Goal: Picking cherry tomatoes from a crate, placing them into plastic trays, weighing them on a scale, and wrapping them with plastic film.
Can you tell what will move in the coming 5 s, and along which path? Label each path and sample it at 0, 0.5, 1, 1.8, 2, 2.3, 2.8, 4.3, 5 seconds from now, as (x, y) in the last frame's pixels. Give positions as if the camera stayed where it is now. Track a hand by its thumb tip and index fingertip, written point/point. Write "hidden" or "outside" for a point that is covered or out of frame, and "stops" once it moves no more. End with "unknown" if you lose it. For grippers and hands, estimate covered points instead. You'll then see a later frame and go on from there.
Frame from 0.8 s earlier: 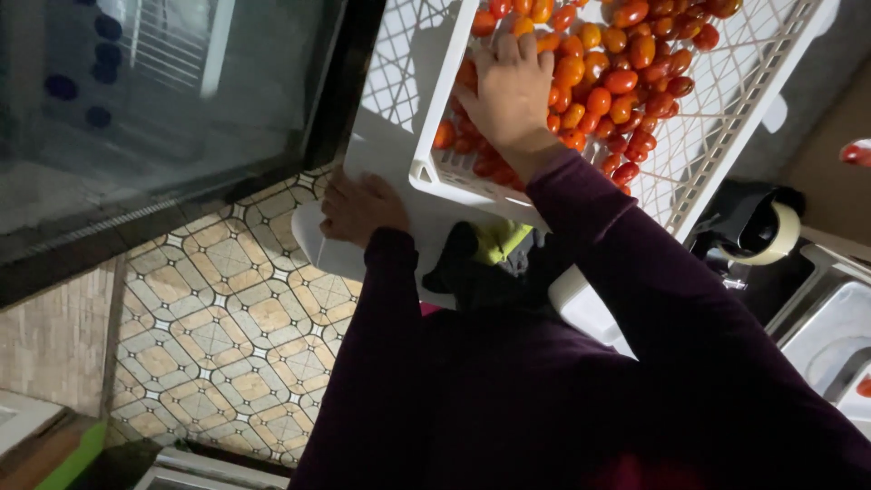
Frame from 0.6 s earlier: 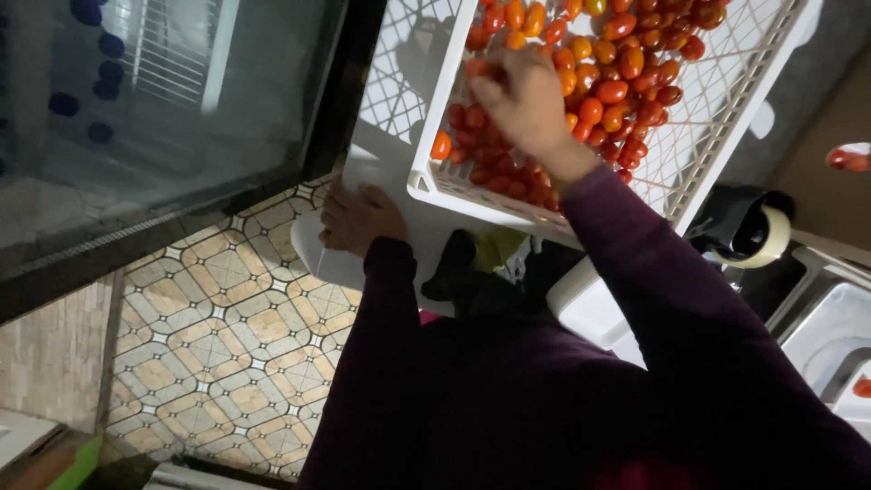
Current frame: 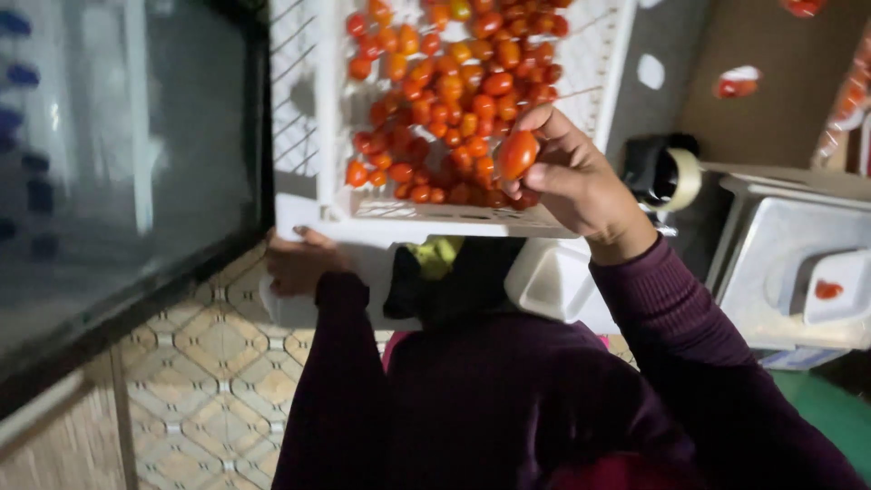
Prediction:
red cherry tomato: (517, 154) (522, 287) (596, 312) hidden hidden hidden hidden hidden outside
right hand: (530, 178)/(520, 128) (494, 293)/(488, 269) (541, 313)/(533, 284) unknown

